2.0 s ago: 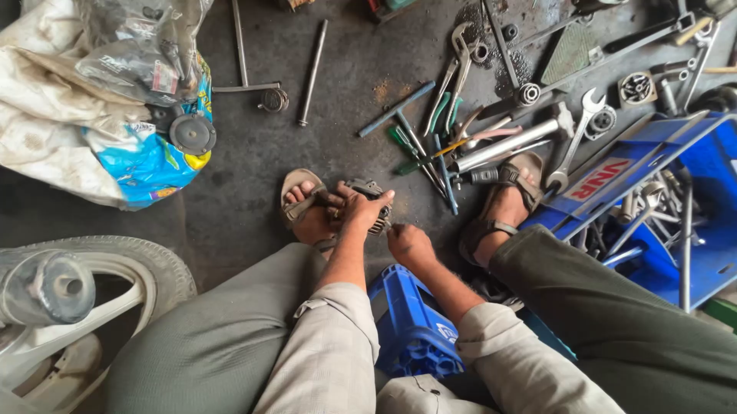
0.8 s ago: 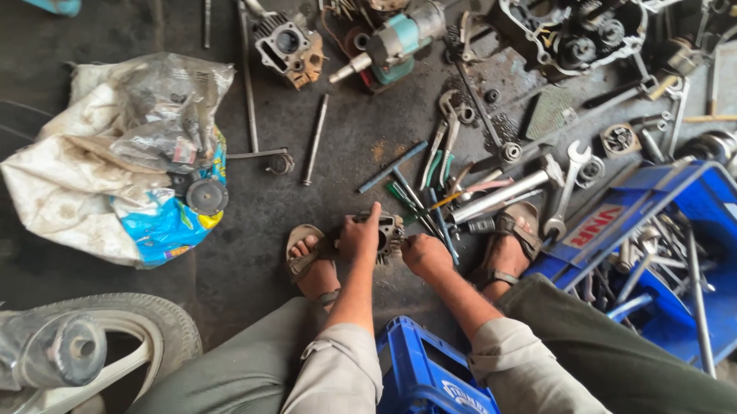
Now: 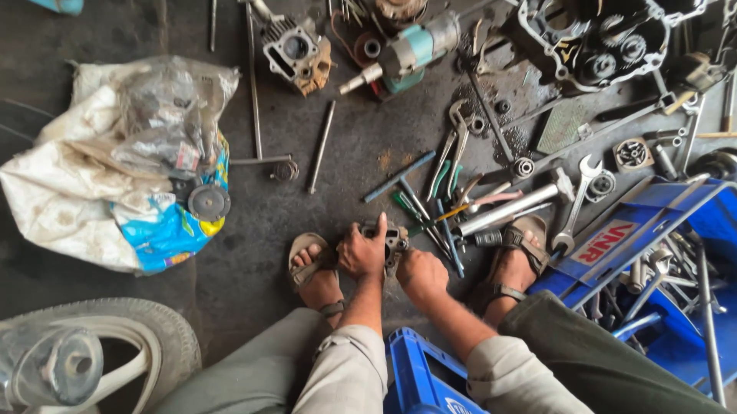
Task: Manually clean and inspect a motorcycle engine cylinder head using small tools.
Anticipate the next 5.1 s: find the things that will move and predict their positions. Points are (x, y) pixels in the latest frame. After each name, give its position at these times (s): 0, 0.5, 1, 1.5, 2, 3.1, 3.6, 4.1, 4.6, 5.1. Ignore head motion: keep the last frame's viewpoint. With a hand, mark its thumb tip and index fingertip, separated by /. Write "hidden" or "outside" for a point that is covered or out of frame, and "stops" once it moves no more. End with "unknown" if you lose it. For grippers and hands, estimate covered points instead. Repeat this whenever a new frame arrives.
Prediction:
finned metal engine cylinder: (388, 245) (386, 243) (400, 254) (401, 251) (402, 256) (397, 251) (399, 251) (400, 254) (399, 256) (398, 263)
flat dark scraper blade: (404, 257) (401, 255) (409, 268) (412, 263) (410, 268) hidden (420, 257) (421, 268) (437, 269) (438, 266)
right hand: (402, 258)/(407, 268) (404, 262)/(407, 272) (409, 270)/(410, 269) (420, 268)/(429, 278) (413, 269)/(417, 274) (417, 278)/(427, 284) (421, 269)/(420, 247) (422, 285)/(424, 265) (439, 278)/(442, 269) (449, 269)/(432, 272)

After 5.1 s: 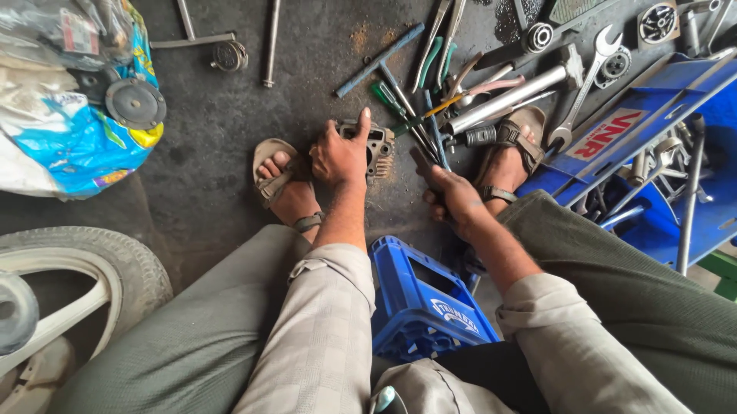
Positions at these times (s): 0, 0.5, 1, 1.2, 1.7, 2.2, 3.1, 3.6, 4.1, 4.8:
finned metal engine cylinder: (373, 151) (365, 153) (344, 137) (389, 147) stops
flat dark scraper blade: (424, 164) (409, 222) outside hidden hidden hidden hidden hidden hidden hidden
left hand: (371, 112)/(334, 123) (363, 113)/(323, 130) (386, 124)/(344, 132) (435, 131)/(380, 124) (529, 298)/(448, 217) (493, 171)/(434, 108) (463, 162)/(413, 102) (462, 161)/(410, 100) (462, 169)/(415, 107) (457, 170)/(413, 112)
right hand: (436, 167)/(416, 172) (394, 200)/(394, 206) (429, 206)/(448, 179) (479, 249)/(512, 203) (668, 227)/(714, 153) (565, 172)/(568, 155) (535, 201)/(546, 114) (532, 205)/(545, 121) (529, 213)/(536, 128) (528, 218)/(545, 134)

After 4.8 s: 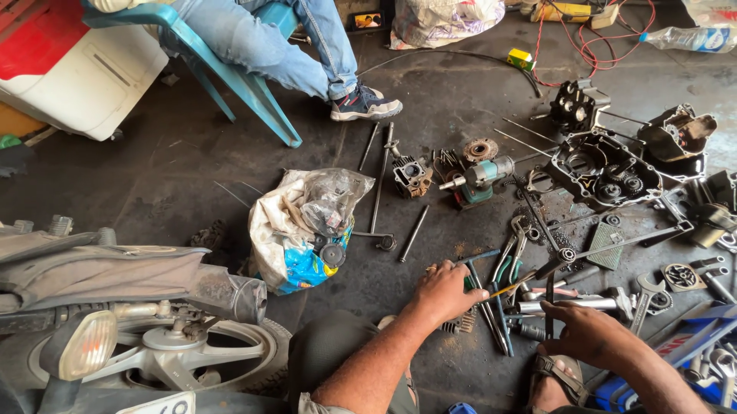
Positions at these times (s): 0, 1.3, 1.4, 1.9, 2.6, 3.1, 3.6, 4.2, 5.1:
flat dark scraper blade: (549, 305) (544, 310) (542, 310) (539, 320) (494, 351) (492, 375) (491, 381) stops
yellow-shaft screwdriver with green handle: (500, 292) (500, 292) (500, 292) (500, 292) (500, 292) (500, 292) (503, 299) (524, 311) (522, 317)
left hand: (485, 296)/(464, 271) (483, 298)/(462, 271) (481, 295)/(458, 253) (441, 250)/(402, 211) (471, 295)/(456, 260) (475, 292)/(459, 256) (470, 305)/(454, 268) (470, 322)/(451, 293) (471, 328)/(433, 288)
right hand: (542, 352)/(544, 302) (541, 351)/(541, 309) (539, 352)/(538, 311) (532, 358)/(534, 320) (508, 364)/(502, 358) (499, 365)/(498, 366) (482, 315)/(489, 317) (523, 318)/(541, 321) (521, 345)/(519, 342)

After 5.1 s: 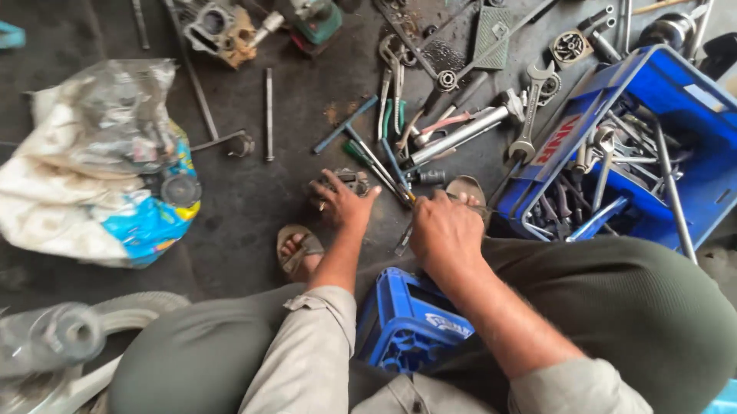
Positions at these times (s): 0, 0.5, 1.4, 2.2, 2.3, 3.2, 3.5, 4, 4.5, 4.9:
finned metal engine cylinder: (350, 187) (331, 198) (334, 199) (336, 204) (336, 201) stops
yellow-shaft screwdriver with green handle: (415, 200) (398, 216) (370, 214) (369, 227) (366, 226) (362, 230) (365, 231) (363, 229) (351, 222) (349, 220)
left hand: (379, 191)/(322, 165) (349, 202)/(296, 181) (353, 218)/(303, 178) (342, 230)/(321, 169) (343, 228)/(321, 169) (346, 223)/(310, 169) (345, 222)/(313, 166) (349, 222)/(312, 171) stops
right hand: (425, 215)/(423, 211) (407, 226)/(404, 223) (380, 227)/(377, 223) (377, 233)/(378, 226) (371, 235)/(372, 228) (372, 245)/(370, 232) (373, 239)/(372, 234) (369, 238)/(372, 229) (355, 240)/(359, 236) (360, 239)/(362, 231)

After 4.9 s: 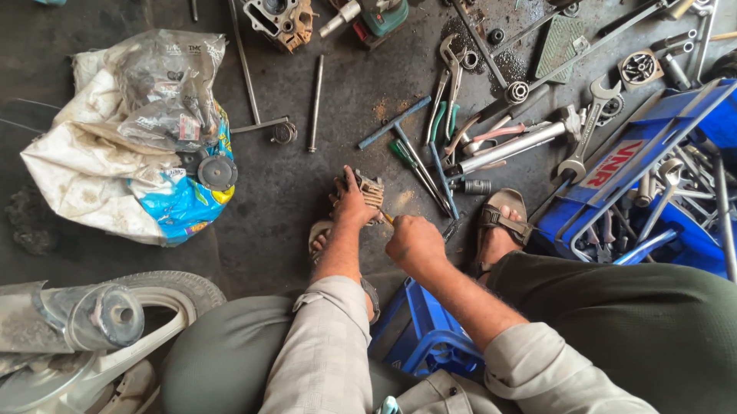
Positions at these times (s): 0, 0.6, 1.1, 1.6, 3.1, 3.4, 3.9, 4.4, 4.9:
finned metal engine cylinder: (365, 193) (373, 202) (367, 200) (366, 195) (378, 202) stops
yellow-shaft screwdriver with green handle: (393, 221) (401, 226) (406, 222) (410, 217) (411, 218) stops
left hand: (382, 218)/(344, 164) (385, 206)/(361, 175) (394, 214)/(344, 175) (391, 216)/(332, 172) (404, 222)/(360, 175) (400, 229)/(360, 175) (403, 231)/(359, 177) (405, 227)/(358, 176) (405, 225)/(357, 173)
right hand: (398, 242)/(400, 233) (402, 242)/(405, 245) (407, 240)/(410, 233) (414, 230)/(411, 220) (415, 226)/(417, 221) (417, 230)/(417, 227) (418, 222)/(417, 222) stops

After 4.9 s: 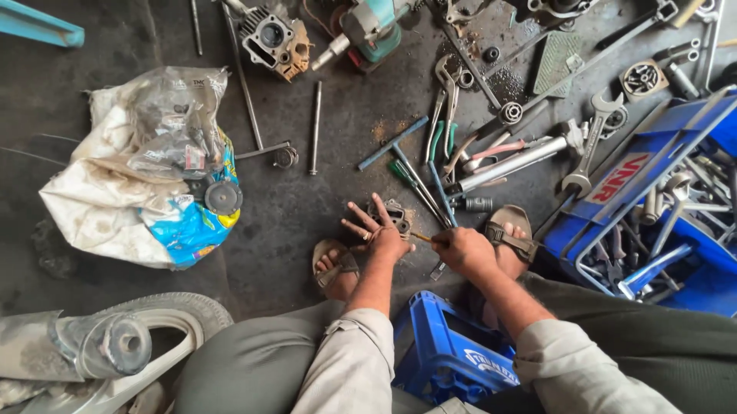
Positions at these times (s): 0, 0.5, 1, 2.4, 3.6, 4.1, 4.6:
flat dark scraper blade: (439, 269) (439, 269) (439, 269) (439, 269) (439, 269) (439, 269) (444, 243)
yellow-shaft screwdriver with green handle: (430, 239) (422, 241) (428, 247) (419, 245) (466, 223) (497, 214) (497, 214)
right hand: (434, 246)/(435, 240) (429, 255)/(429, 255) (430, 257)/(427, 249) (426, 257)/(428, 254) (476, 235)/(479, 226) (456, 236)/(459, 236) (440, 251)/(462, 251)

